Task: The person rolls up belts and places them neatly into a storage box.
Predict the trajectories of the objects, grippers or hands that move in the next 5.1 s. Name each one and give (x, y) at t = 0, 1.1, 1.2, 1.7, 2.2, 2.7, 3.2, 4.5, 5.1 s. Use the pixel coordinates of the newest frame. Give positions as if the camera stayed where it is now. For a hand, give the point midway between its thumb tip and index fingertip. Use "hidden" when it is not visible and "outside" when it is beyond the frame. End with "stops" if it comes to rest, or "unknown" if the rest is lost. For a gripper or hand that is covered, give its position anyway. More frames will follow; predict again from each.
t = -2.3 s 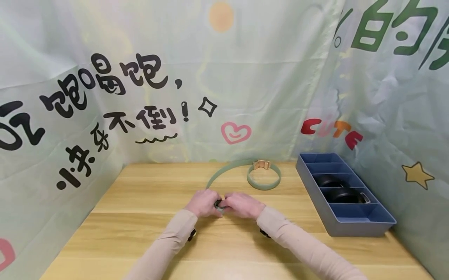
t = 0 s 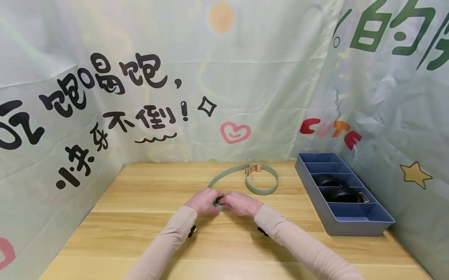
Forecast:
right hand: (223, 209) (222, 206) (222, 206) (221, 206) (222, 206) (222, 205) (244, 187) (244, 189) (226, 208)

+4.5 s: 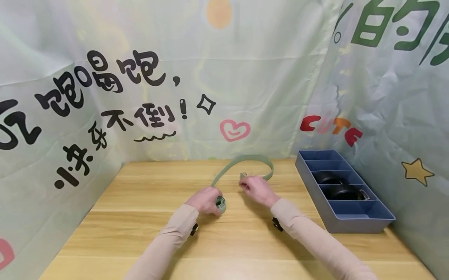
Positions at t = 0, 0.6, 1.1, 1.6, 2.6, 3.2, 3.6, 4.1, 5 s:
left hand: (223, 211) (226, 209) (226, 208) (227, 206) (227, 208) (226, 207) (226, 205) stops
right hand: (244, 187) (226, 206) (228, 208) (228, 208) (226, 206) stops

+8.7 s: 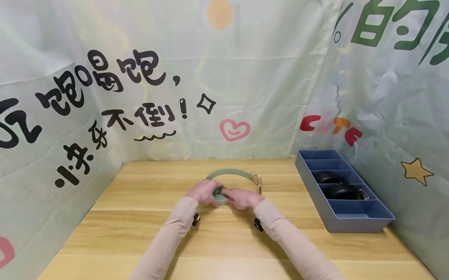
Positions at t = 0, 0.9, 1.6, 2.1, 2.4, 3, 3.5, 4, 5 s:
right hand: (225, 199) (223, 198) (222, 198) (221, 197) (222, 198) (247, 195) (248, 187) (230, 195) (230, 202)

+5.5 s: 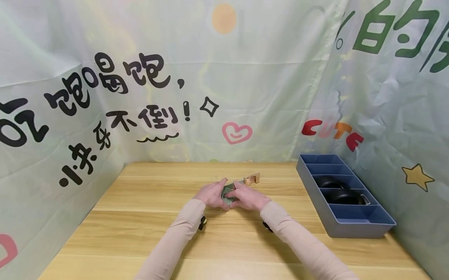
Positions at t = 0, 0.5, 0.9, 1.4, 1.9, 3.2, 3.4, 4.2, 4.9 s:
green belt with gold buckle: (229, 193) (228, 193) (228, 195) (228, 195) (229, 195) (232, 187) (236, 186) (252, 183) (289, 186)
left hand: (232, 197) (233, 198) (231, 202) (233, 200) (232, 201) (236, 187) (240, 187) (257, 188) (292, 191)
right hand: (231, 204) (231, 202) (232, 202) (233, 202) (238, 202) (242, 186) (246, 183) (256, 188) (296, 189)

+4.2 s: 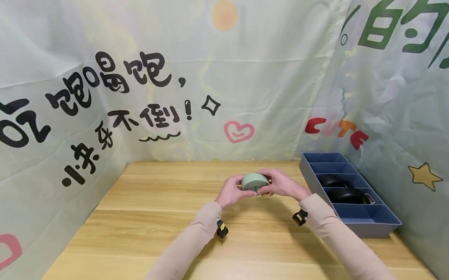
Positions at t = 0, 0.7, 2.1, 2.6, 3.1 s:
green belt with gold buckle: (255, 183) (292, 185) (355, 207) (353, 209) hidden
left hand: (259, 187) (295, 190) (344, 232) (338, 228) (339, 230)
right hand: (259, 187) (299, 189) (368, 213) (366, 211) unknown

